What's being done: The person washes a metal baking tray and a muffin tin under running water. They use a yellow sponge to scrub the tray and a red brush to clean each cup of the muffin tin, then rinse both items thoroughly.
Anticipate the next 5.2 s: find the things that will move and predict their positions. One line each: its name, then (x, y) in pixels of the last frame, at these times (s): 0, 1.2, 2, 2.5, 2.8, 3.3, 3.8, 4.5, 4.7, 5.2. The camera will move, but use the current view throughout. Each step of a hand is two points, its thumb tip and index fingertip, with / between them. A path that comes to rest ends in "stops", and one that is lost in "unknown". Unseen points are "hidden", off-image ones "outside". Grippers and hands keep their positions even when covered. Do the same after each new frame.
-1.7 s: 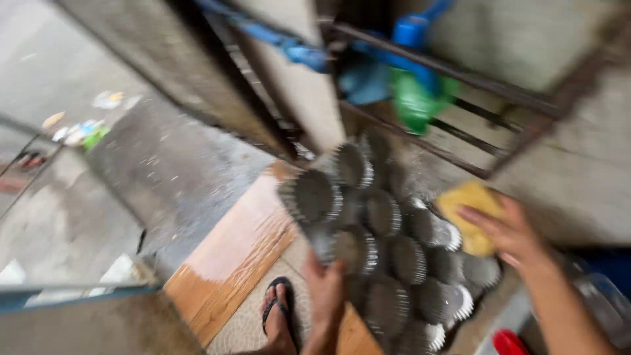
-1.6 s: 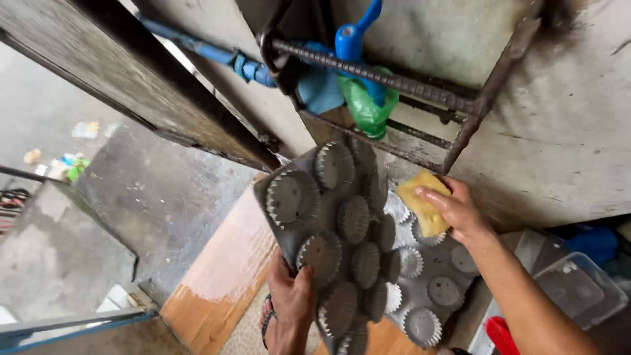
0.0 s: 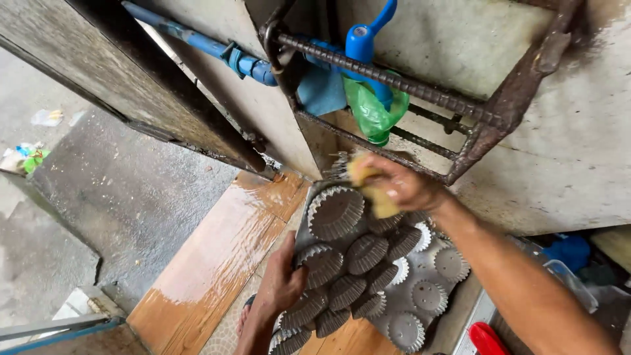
metal muffin tin with fluted cups: (345, 261) (332, 275) (323, 275) (329, 265) (327, 266) (319, 261) (305, 251) (299, 249) (299, 248) (328, 248)
yellow sponge: (373, 183) (308, 206) (358, 192) (366, 178) (345, 180) (413, 176) (389, 266) (391, 286) (380, 236) (370, 221)
left hand: (301, 266)/(316, 247) (287, 278)/(295, 269) (288, 284)/(290, 261) (277, 281)/(287, 247) (273, 280)/(284, 248) (260, 291)/(265, 278) (252, 289)/(252, 262) (250, 290)/(245, 258) (252, 282)/(245, 252) (315, 246)/(297, 221)
right hand: (378, 193)/(365, 179) (330, 220)/(299, 221) (366, 188)/(354, 198) (368, 191)/(358, 189) (376, 185)/(343, 171) (409, 166)/(408, 168) (390, 255)/(383, 250) (390, 281)/(388, 280) (385, 229)/(380, 223) (377, 198)/(372, 195)

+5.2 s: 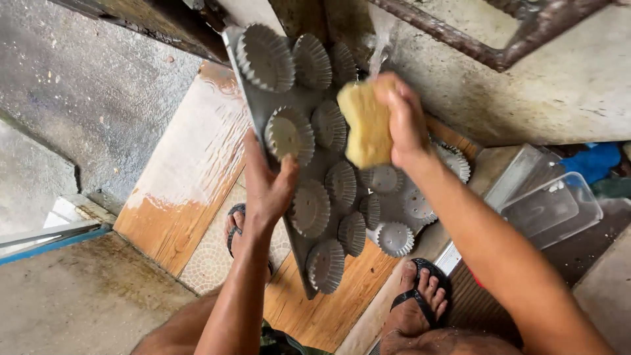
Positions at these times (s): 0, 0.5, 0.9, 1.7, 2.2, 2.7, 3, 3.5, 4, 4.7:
metal muffin tin with fluted cups: (311, 158) (385, 163) (385, 148) (384, 144) (378, 143) (383, 150) (388, 151) (396, 154) (391, 154) (386, 147)
yellow sponge: (366, 123) (407, 105) (442, 151) (409, 160) (421, 178) (420, 245) (414, 199) (472, 211) (411, 222) (444, 183)
left hand: (294, 156)/(269, 124) (380, 128)/(348, 75) (378, 42)/outside (373, 51)/(351, 17) (367, 54)/(347, 17) (364, 50)/(368, 31) (369, 50)/(378, 54) (381, 59)/(387, 50) (368, 56)/(379, 52) (370, 53)/(352, 32)
right hand: (377, 91)/(371, 87) (396, 101)/(397, 58) (420, 135)/(428, 116) (402, 157)/(404, 158) (415, 171)/(407, 171) (418, 250)/(408, 247) (422, 196)/(416, 211) (467, 211)/(457, 212) (413, 220)/(409, 223) (438, 185)/(436, 177)

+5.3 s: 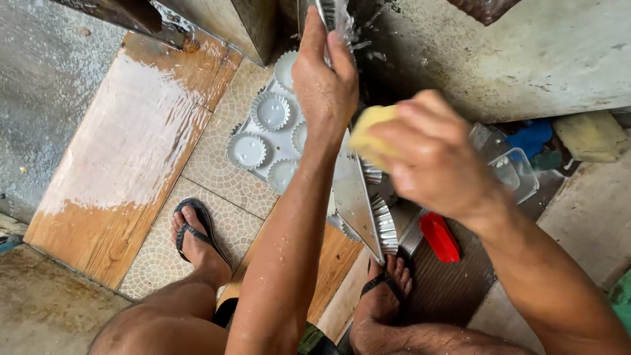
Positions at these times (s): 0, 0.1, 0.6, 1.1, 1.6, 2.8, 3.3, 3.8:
metal muffin tin with fluted cups: (348, 153) (347, 146) (350, 143) (356, 145) (334, 159) (314, 163) hidden hidden
yellow sponge: (373, 134) (364, 146) (398, 132) (394, 153) (301, 56) (386, 98) hidden hidden
left hand: (332, 38)/(315, 9) (336, 37)/(319, 9) (332, 37)/(314, 9) (339, 39)/(322, 10) (313, 148)/(312, 154) (265, 211)/(263, 217) unknown
right hand: (385, 147)/(379, 141) (378, 140)/(377, 157) (408, 140)/(395, 147) (399, 147)/(388, 161) outside/(295, 14) (359, 95)/(360, 90) unknown

